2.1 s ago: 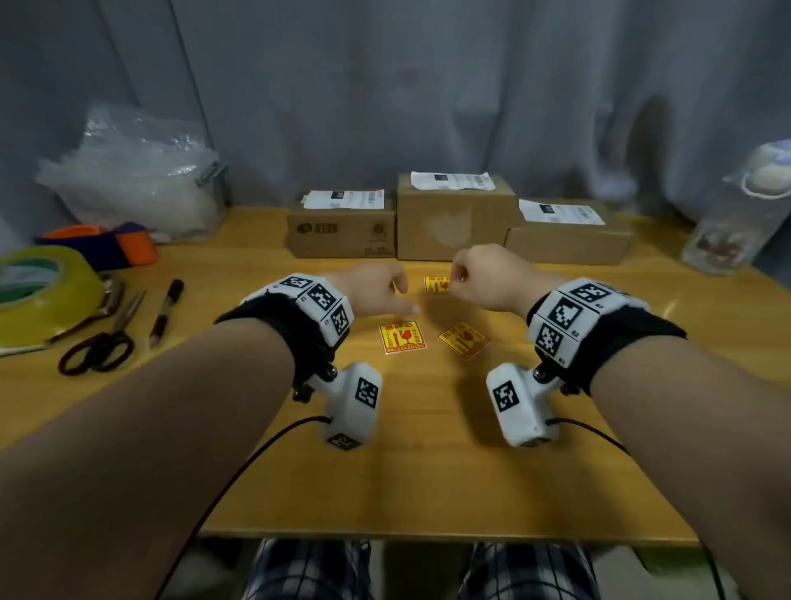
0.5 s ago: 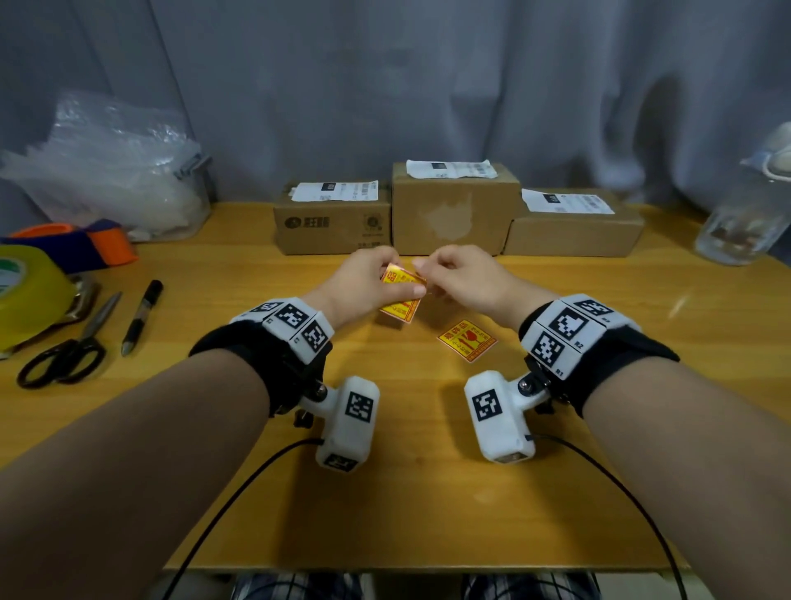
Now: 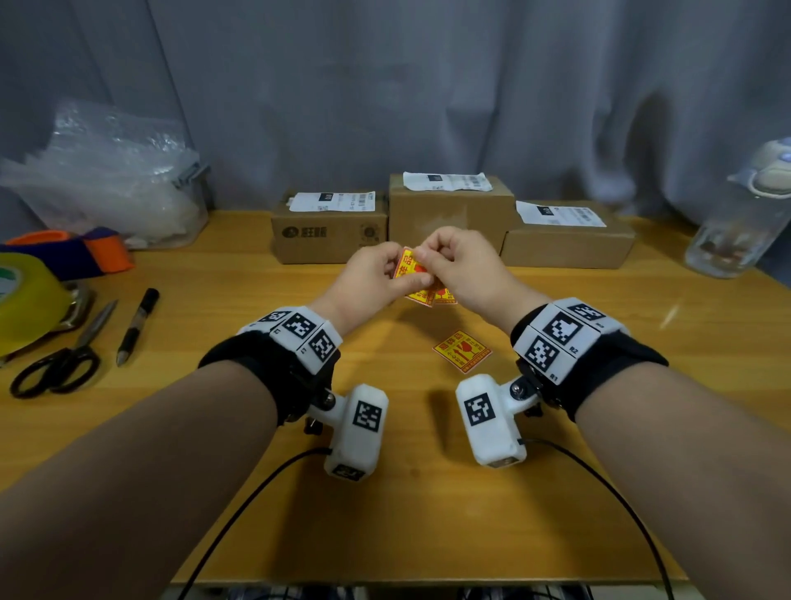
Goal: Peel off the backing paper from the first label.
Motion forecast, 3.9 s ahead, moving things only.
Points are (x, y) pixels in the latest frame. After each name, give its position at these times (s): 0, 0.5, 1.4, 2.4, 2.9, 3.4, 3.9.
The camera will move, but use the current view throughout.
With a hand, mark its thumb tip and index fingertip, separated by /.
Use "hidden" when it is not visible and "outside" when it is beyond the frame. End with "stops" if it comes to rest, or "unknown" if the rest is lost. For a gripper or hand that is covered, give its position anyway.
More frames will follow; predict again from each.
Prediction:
yellow and red fragile label: (417, 277) (453, 259) (445, 260) (447, 266) (423, 271) stops
left hand: (429, 279)/(414, 275) (414, 256)/(422, 257) (417, 261)/(423, 265) (418, 263)/(425, 270) (417, 252)/(422, 259) stops
right hand: (414, 250)/(421, 262) (462, 231)/(457, 233) (452, 233)/(447, 234) (452, 239)/(447, 242) (424, 252)/(417, 252) (427, 255)/(415, 252) (427, 258)/(416, 248)

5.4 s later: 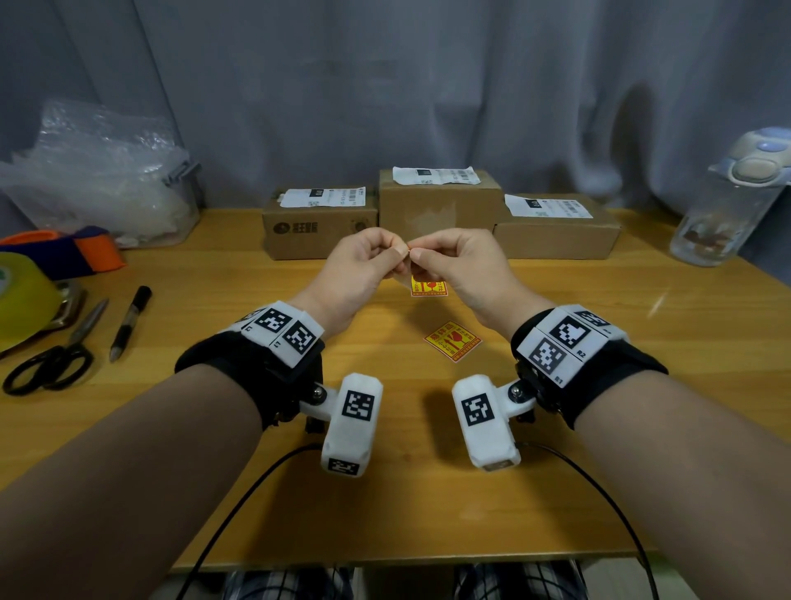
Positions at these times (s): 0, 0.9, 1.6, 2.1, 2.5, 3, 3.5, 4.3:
yellow and red fragile label: (407, 267) (402, 254) (399, 245) (399, 246) (397, 246) (399, 247) (414, 255) (415, 270)
white backing paper: hidden hidden hidden hidden hidden hidden (409, 255) (406, 274)
left hand: (404, 248)/(409, 254) (411, 264)/(414, 270) (406, 261)/(411, 264) (407, 262)/(412, 263) (405, 262)/(409, 263) (406, 263)/(410, 264) (412, 257)/(413, 258) (407, 258)/(395, 246)
right hand: (412, 253)/(402, 250) (417, 263)/(413, 266) (413, 254)/(406, 258) (413, 252)/(408, 257) (411, 254)/(404, 259) (410, 259)/(405, 259) (424, 258)/(416, 261) (423, 268)/(409, 260)

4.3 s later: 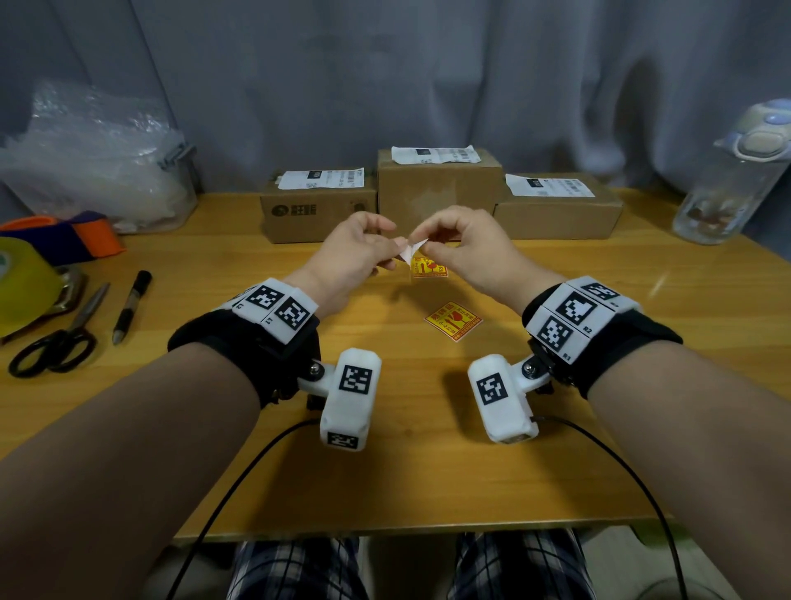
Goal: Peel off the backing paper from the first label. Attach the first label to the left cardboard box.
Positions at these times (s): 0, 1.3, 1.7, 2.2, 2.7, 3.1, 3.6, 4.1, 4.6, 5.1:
yellow and red fragile label: (415, 250) (403, 218) (369, 215) (347, 223) (364, 187) (349, 206) (332, 200) stops
white backing paper: (405, 254) (386, 314) stops
left hand: (406, 238)/(395, 226) (386, 266)/(382, 264) (318, 219)/(292, 174) (301, 222)/(287, 191) (303, 254)/(283, 173) (306, 248)/(290, 168) (303, 251)/(300, 165) (301, 251)/(314, 169) (303, 248)/(316, 174) (305, 248)/(305, 164)
right hand: (423, 247)/(409, 239) (409, 221)/(400, 197) (374, 210)/(376, 207) (350, 219)/(350, 214) (366, 178)/(359, 179) (342, 189)/(337, 189) (326, 179)/(338, 141) (321, 182)/(334, 138) (321, 181)/(338, 136) (310, 185)/(334, 135)

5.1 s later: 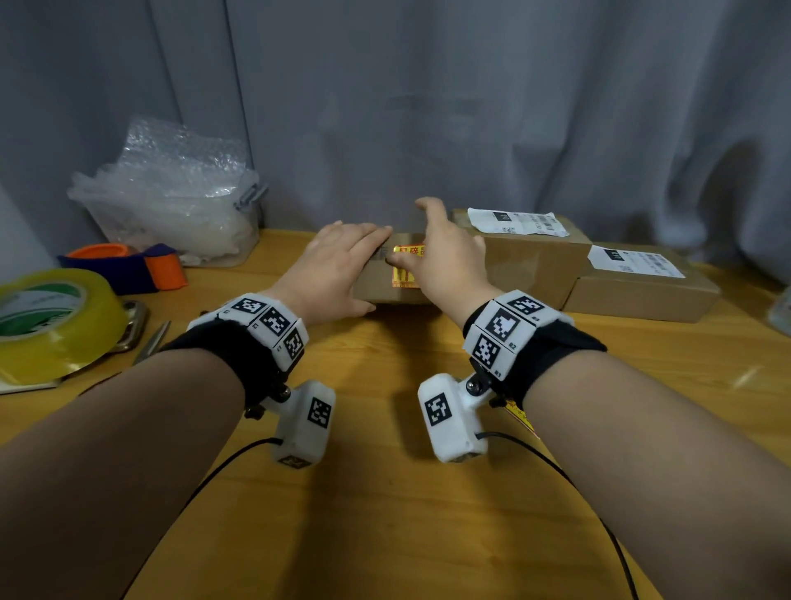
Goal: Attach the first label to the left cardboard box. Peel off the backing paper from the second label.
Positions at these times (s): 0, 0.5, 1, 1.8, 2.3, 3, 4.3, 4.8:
yellow and red fragile label: (409, 267) (410, 268) (412, 264) (409, 271) (406, 274) (409, 280) (396, 280) (396, 280)
left hand: (374, 309)/(386, 224) (373, 307)/(388, 224) (375, 305)/(388, 222) (370, 308)/(387, 229) (365, 310)/(384, 234) (366, 314)/(390, 234) (408, 247)/(398, 235) (500, 319)/(482, 300)
right hand: (391, 247)/(420, 198) (390, 244)/(440, 208) (414, 258)/(432, 228) (390, 238)/(434, 226) (384, 247)/(428, 234) (416, 261)/(426, 246) (460, 259)/(448, 254) (541, 317)/(542, 320)

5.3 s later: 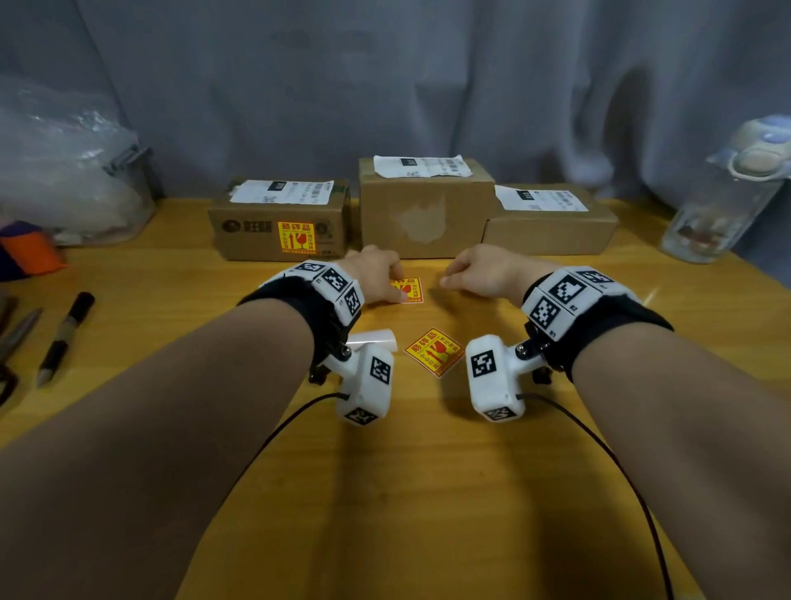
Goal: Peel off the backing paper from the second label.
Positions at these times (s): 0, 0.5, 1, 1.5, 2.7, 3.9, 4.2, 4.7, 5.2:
yellow and red fragile label: (405, 291) (386, 311) (404, 275) (425, 261) (427, 269) (406, 284) (403, 285) (410, 271) (416, 263)
white backing paper: hidden hidden hidden hidden hidden (402, 295) (400, 295) (405, 277) (404, 267)
left hand: (407, 298)/(399, 279) (394, 320)/(387, 312) (406, 284)/(397, 253) (396, 254)/(403, 261) (400, 265)/(408, 271) (409, 262)/(414, 268) (410, 264)/(413, 268) (415, 263)/(411, 266) (390, 257)/(394, 259)
right hand: (438, 279)/(444, 274) (413, 282)/(421, 288) (400, 268)/(402, 275) (426, 249)/(421, 253) (425, 259)/(419, 259) (409, 257)/(409, 271) (412, 261)/(413, 271) (409, 262)/(411, 268) (431, 256)/(432, 245)

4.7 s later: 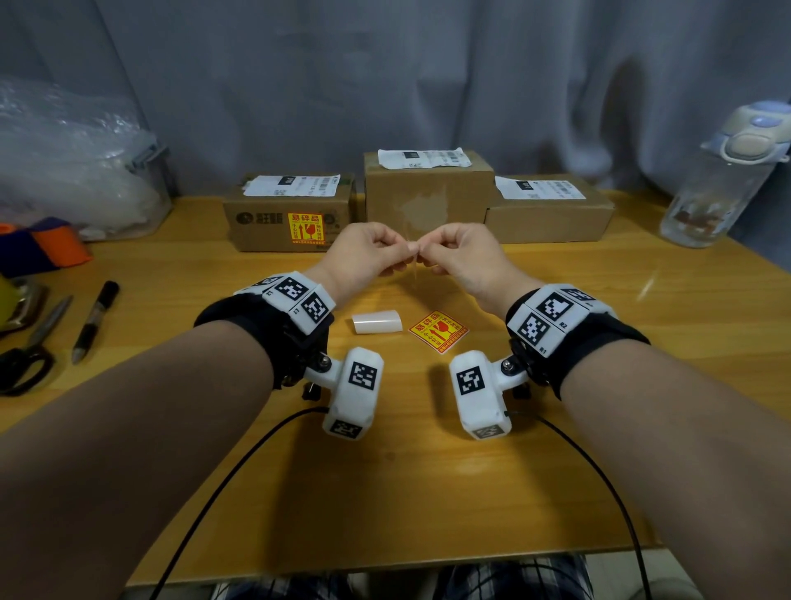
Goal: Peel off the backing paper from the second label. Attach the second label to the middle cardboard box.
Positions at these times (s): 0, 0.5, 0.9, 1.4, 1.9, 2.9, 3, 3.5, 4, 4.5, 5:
yellow and red fragile label: (413, 254) (418, 247) (416, 247) (418, 233) (443, 230) (446, 196) (442, 194) (463, 163) (429, 190) (405, 200) (405, 196)
white backing paper: (408, 256) (407, 247) (389, 247) (376, 248) (367, 264) (364, 278) stops
left hand: (418, 246)/(414, 250) (394, 242)/(398, 244) (373, 233)/(369, 222) (355, 236)/(354, 228) (363, 244)/(372, 243) (397, 220)/(381, 158) (400, 223)/(378, 160) (391, 171)/(377, 153) (390, 169)/(383, 152) (385, 161)/(386, 155) (381, 158)/(384, 156)
right hand: (412, 246)/(414, 251) (433, 240)/(433, 230) (437, 239)/(417, 240) (431, 229)/(426, 222) (444, 243)/(450, 221) (448, 190)/(448, 186) (448, 190)/(448, 187) (466, 152)/(462, 156) (428, 176)/(429, 169) (395, 176)/(391, 148) (391, 170)/(383, 132)

